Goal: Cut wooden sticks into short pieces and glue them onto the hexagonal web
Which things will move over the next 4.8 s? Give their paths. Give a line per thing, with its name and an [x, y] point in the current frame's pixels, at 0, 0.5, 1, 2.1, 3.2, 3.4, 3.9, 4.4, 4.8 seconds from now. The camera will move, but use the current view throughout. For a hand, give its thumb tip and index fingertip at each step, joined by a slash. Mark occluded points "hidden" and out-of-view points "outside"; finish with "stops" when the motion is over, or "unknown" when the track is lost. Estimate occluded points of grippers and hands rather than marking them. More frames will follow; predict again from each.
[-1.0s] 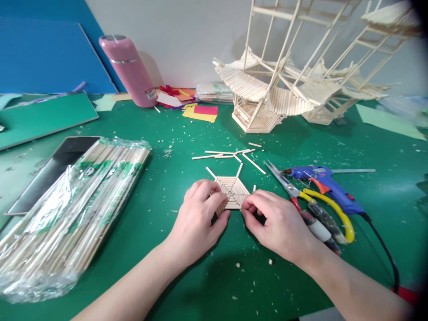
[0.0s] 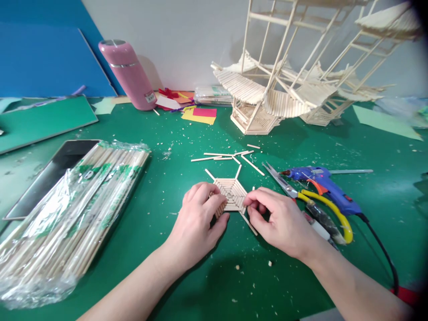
red and yellow handled scissors: [306, 205] [306, 205] [306, 205] [306, 205] [306, 205] [306, 205] [305, 208] [303, 212] [295, 247]
hexagonal wooden stick web: [229, 194] [230, 193] [230, 193] [237, 189] [230, 189] [232, 191] stops
left hand: [224, 211]/[228, 207] [226, 211]/[230, 209] [226, 211]/[229, 209] [233, 210]/[239, 209] [234, 209]/[235, 212] [234, 209]/[235, 212] [234, 206]/[236, 210] stops
right hand: [253, 210]/[245, 210] [249, 212]/[246, 216] [250, 212]/[245, 214] [262, 194]/[255, 192] [254, 204]/[248, 204] [268, 195]/[264, 195] [326, 218]/[325, 206] [326, 237]/[315, 208] [310, 277]/[295, 233]

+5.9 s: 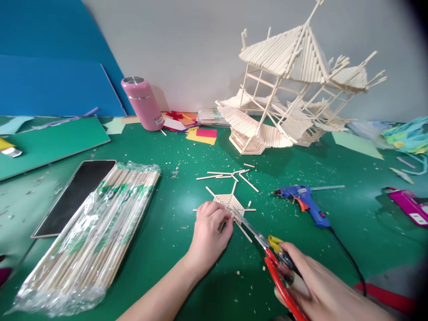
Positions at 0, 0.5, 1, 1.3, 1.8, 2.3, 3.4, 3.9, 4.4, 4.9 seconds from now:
red and yellow handled scissors: [274, 254] [271, 253] [269, 251] [268, 253] [268, 255] [269, 253] [264, 253] [265, 254] [265, 256] [280, 252]
left hand: [230, 216]/[233, 221] [230, 215]/[233, 220] [230, 215]/[233, 220] [230, 215]/[233, 220] [231, 216]/[234, 220] [250, 250]/[248, 241] [278, 289]/[275, 238] [280, 277]/[274, 239] [281, 274]/[274, 242] [259, 262]/[258, 254]
right hand: [285, 288]/[271, 250] [279, 287]/[265, 247] [275, 288]/[264, 255] [280, 289]/[267, 257] [282, 291]/[264, 259] [271, 285]/[260, 265] [269, 282]/[268, 273] [271, 284]/[266, 275] [269, 275]/[266, 274] [274, 278]/[275, 270]

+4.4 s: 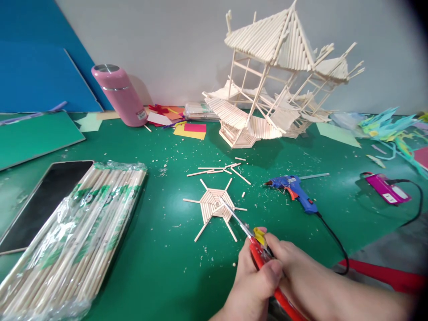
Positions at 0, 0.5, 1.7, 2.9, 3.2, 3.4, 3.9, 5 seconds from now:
red and yellow handled scissors: [259, 246] [271, 240] [261, 250] [275, 223] [282, 214] stops
short wooden stick piece: [219, 209] hidden hidden hidden hidden hidden hidden [219, 219]
left hand: [275, 262]/[266, 232] [253, 252]/[251, 245] [227, 218]/[231, 218] [223, 217]/[226, 220] [226, 216]/[228, 220] [226, 218]/[229, 221] [223, 216]/[226, 219] [211, 226]/[207, 233]
right hand: [263, 264]/[260, 263] [268, 266]/[269, 258] [263, 290]/[259, 266] [270, 238]/[272, 234] [285, 225]/[286, 206] [267, 218]/[259, 212] [232, 214]/[230, 218] [230, 220]/[227, 223]

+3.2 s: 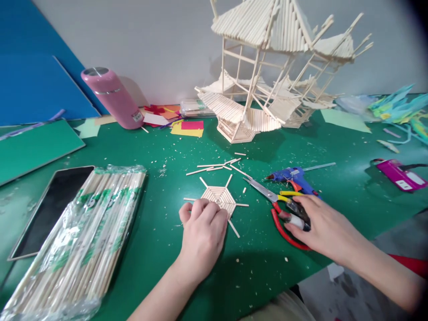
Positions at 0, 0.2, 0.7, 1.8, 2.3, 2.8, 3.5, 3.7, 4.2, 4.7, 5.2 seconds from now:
left hand: [225, 214]/[228, 218] [225, 216]/[229, 219] [223, 214]/[226, 216] [212, 224]/[208, 231] [211, 224]/[209, 231] [211, 224]/[210, 231] [212, 225]/[212, 231] [216, 228]/[215, 235] [216, 227]/[223, 216] [217, 227]/[223, 216] [215, 223]/[219, 208]
right hand: [288, 219]/[289, 200] [267, 214]/[259, 208] [232, 211]/[230, 216] [230, 217]/[228, 220] [231, 214]/[230, 218] [230, 214]/[227, 217] [234, 215]/[230, 202] [237, 216]/[231, 204] [236, 214]/[231, 206] [236, 215]/[228, 217] [234, 216]/[231, 206]

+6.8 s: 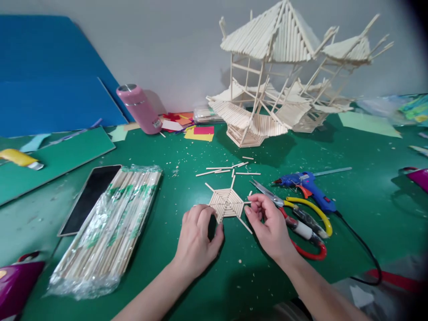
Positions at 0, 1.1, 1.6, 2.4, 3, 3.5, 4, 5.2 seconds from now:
red and yellow handled scissors: [292, 215] [293, 213] [292, 212] [300, 197] [305, 190] stops
blue hot glue gun: [307, 185] [307, 185] [309, 175] [320, 166] stops
thin wooden stick: [247, 174] [247, 174] [247, 174] [247, 174] [247, 174] [239, 179] [227, 186] [245, 194]
left hand: [219, 223]/[218, 216] [225, 235]/[224, 244] [219, 231]/[221, 239] [203, 225]/[208, 235] [213, 219]/[212, 228] [215, 199]/[211, 211] [217, 209]/[223, 201] [226, 215]/[231, 215]
right hand: [248, 208]/[248, 201] [313, 221]/[311, 208] [320, 186]/[320, 177] [309, 211]/[304, 197] [286, 185]/[282, 178] unknown

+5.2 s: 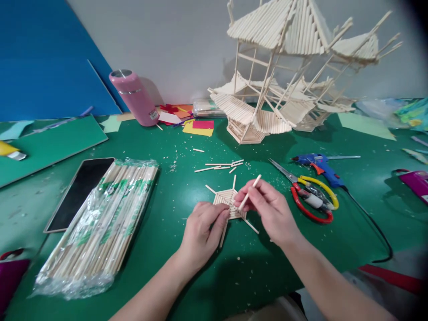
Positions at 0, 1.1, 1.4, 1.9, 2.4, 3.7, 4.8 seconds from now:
thin wooden stick: [249, 193] [235, 213] [235, 215] [236, 212] [238, 211] [240, 215] [285, 235]
left hand: [226, 213]/[232, 213] [231, 222]/[233, 204] [231, 223]/[233, 205] [230, 219]/[234, 208] [229, 218]/[235, 208] [230, 220]/[235, 208] [249, 228]/[252, 236]
right hand: [248, 193]/[239, 196] [248, 223]/[241, 219] [247, 224]/[241, 224] [247, 220]/[241, 220] [249, 221]/[244, 215] [250, 220]/[246, 223] [277, 224]/[271, 215]

